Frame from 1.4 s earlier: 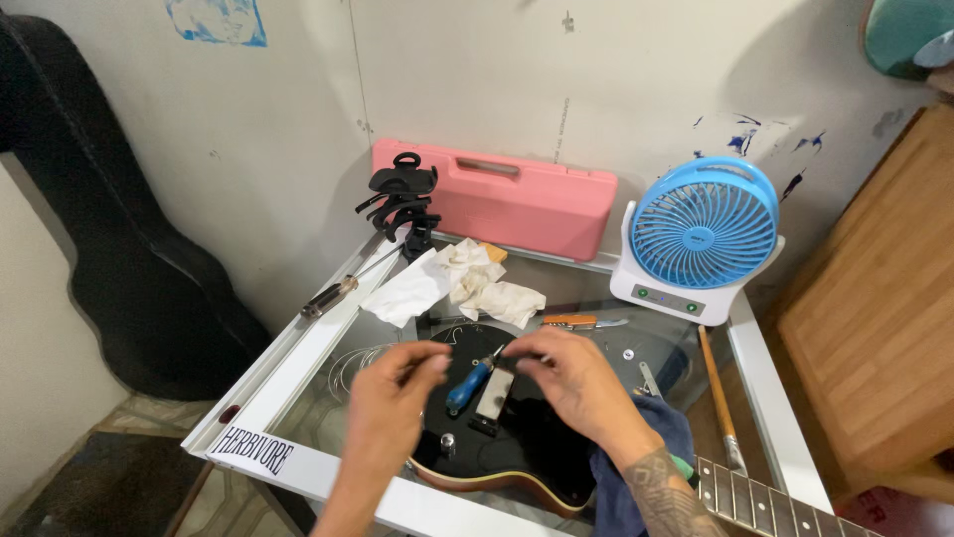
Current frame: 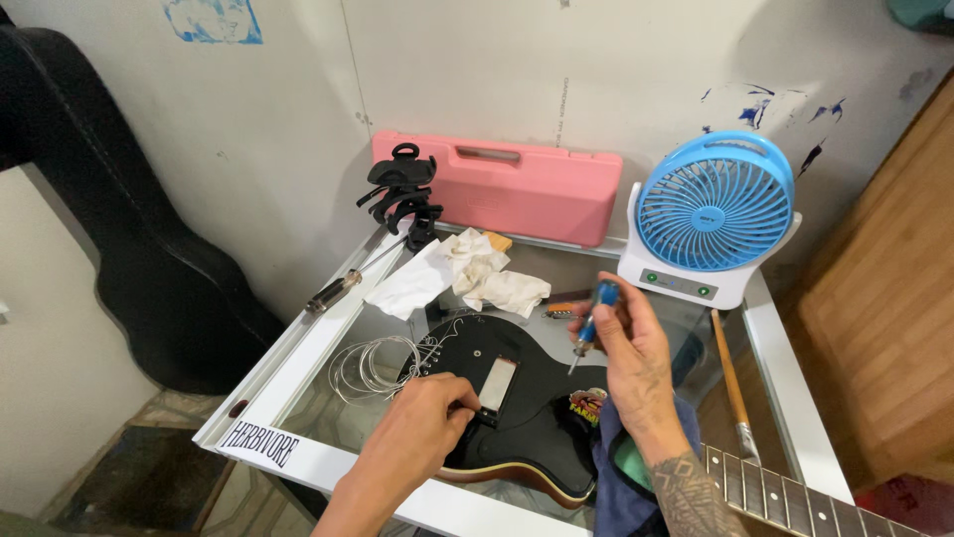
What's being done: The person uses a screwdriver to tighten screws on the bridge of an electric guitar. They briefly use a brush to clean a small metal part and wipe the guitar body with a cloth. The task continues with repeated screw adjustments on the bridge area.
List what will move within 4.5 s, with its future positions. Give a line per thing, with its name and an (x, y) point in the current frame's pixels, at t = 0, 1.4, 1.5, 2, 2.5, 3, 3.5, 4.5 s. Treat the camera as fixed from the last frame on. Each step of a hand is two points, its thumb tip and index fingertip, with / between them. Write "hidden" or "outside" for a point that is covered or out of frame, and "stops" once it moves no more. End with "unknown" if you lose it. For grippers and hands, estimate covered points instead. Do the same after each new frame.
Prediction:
blue-handled screwdriver: (593, 319) (509, 360) (504, 361) (505, 360) (498, 362) (495, 355) (493, 356) (471, 358)
left hand: (468, 414)/(469, 408) (454, 406)/(466, 403) (451, 406)/(461, 399) (470, 411)/(472, 398) (468, 416)/(470, 388) (482, 383)/(482, 362) (479, 385)/(481, 365) (490, 368)/(477, 334)
right hand: (602, 307)/(599, 279) (516, 352)/(517, 326) (511, 356)/(513, 327) (513, 351)/(517, 324) (505, 356)/(506, 326) (493, 368)/(495, 333) (491, 370)/(492, 335) (480, 377)/(473, 341)

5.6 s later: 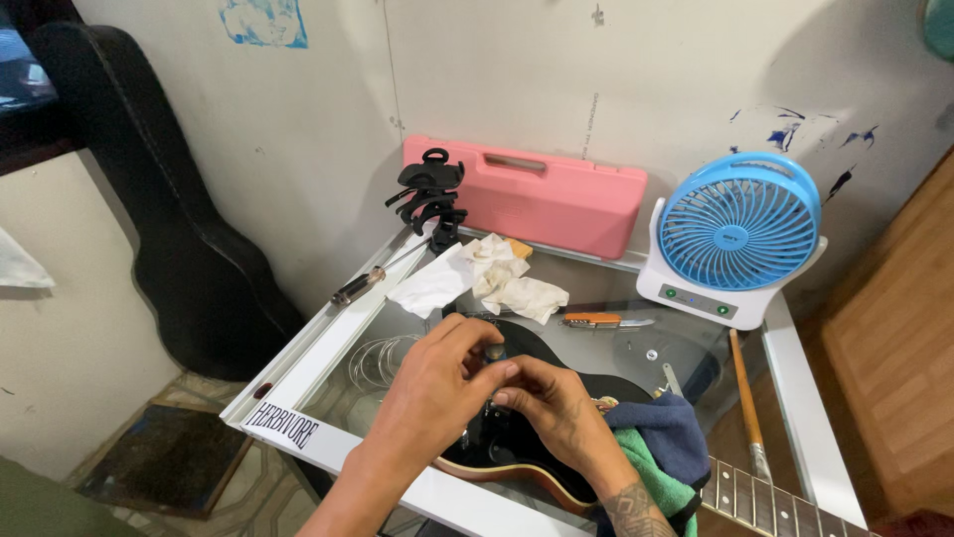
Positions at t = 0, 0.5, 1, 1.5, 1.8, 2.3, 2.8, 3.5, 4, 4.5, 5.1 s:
left hand: (510, 367)/(495, 342) (508, 370)/(512, 329) (503, 370)/(513, 337) (499, 367)/(508, 332) (496, 368)/(504, 334) (507, 367)/(505, 343) (500, 363)/(509, 337) (493, 354)/(503, 333) (505, 365)/(507, 345) (495, 362)/(503, 339) (498, 363)/(509, 335)

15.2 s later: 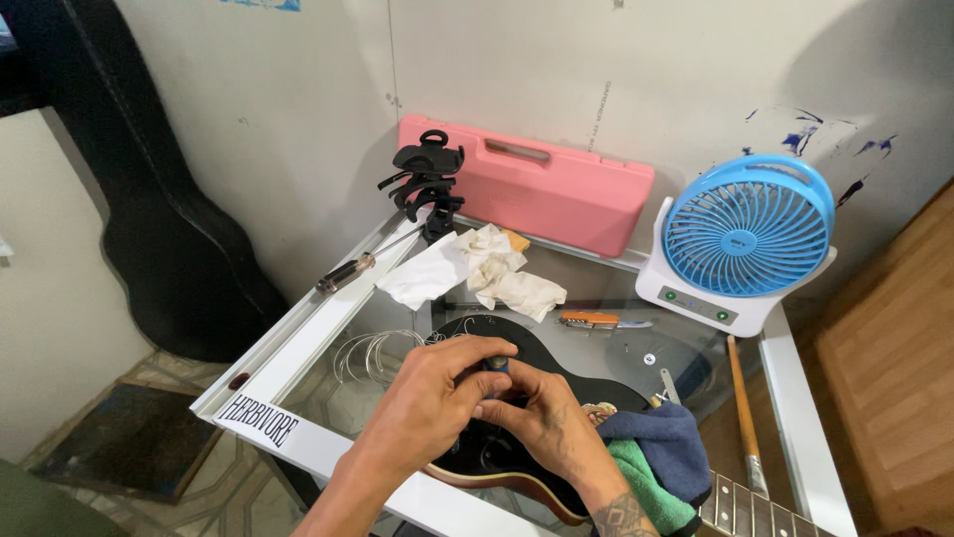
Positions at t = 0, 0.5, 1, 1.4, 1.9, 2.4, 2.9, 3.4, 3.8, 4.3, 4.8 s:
blue-handled screwdriver: (496, 367) (498, 368) (484, 350) (501, 317) (528, 334) (555, 351) (582, 368) (569, 378) (558, 387) (545, 397) (545, 397)
wooden-handled paintbrush: (745, 413) (745, 413) (745, 413) (745, 413) (745, 413) (745, 413) (745, 413) (745, 413) (745, 413) (745, 413) (781, 372)
left hand: (497, 377)/(509, 348) (497, 377)/(509, 348) (495, 334)/(491, 303) (514, 329)/(502, 315) (512, 287)/(507, 277) (472, 338)/(480, 326) (582, 380)/(580, 366) (595, 385)/(587, 360) (650, 367)/(644, 343) (775, 415)/(777, 406) (772, 407)/(755, 393)
right hand: (476, 408)/(485, 397) (474, 410)/(485, 397) (499, 376)/(493, 345) (613, 331)/(586, 325) (650, 345)/(652, 338) (625, 347)/(635, 349) (670, 316)/(665, 321) (749, 373)/(742, 358) (736, 387)/(747, 359) (859, 377)/(864, 366) (849, 374)/(842, 375)

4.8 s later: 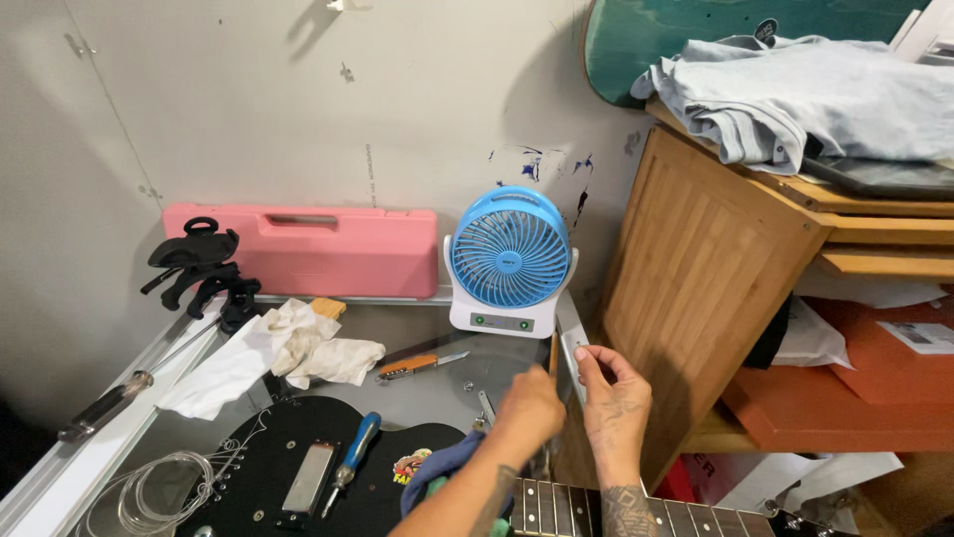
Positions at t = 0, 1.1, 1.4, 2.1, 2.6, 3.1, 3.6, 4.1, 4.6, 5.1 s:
wooden-handled paintbrush: (553, 362) (298, 378) (335, 411) (359, 421) (360, 422) (345, 420) (365, 427) (380, 427) (377, 428) (385, 432)
small metal screw: hidden (450, 352) (454, 358) (467, 353) (466, 354) (471, 351) (471, 349) hidden hidden hidden
left hand: (553, 394)/(543, 386) (379, 350)/(384, 333) (406, 366)/(405, 352) (423, 379)/(419, 367) (416, 381)/(415, 368) (418, 379)/(413, 373) (420, 387)/(416, 367) (423, 397)/(421, 373) (419, 398)/(419, 377) (425, 404)/(423, 382)
right hand: (581, 352)/(581, 354) (456, 361)/(461, 354) (459, 368)/(465, 360) (470, 362)/(476, 355) (470, 362)/(477, 353) (474, 356)/(476, 355) (471, 359)/(466, 360) (476, 352)/(471, 353) (482, 349)/(476, 350) (484, 350)/(478, 352)

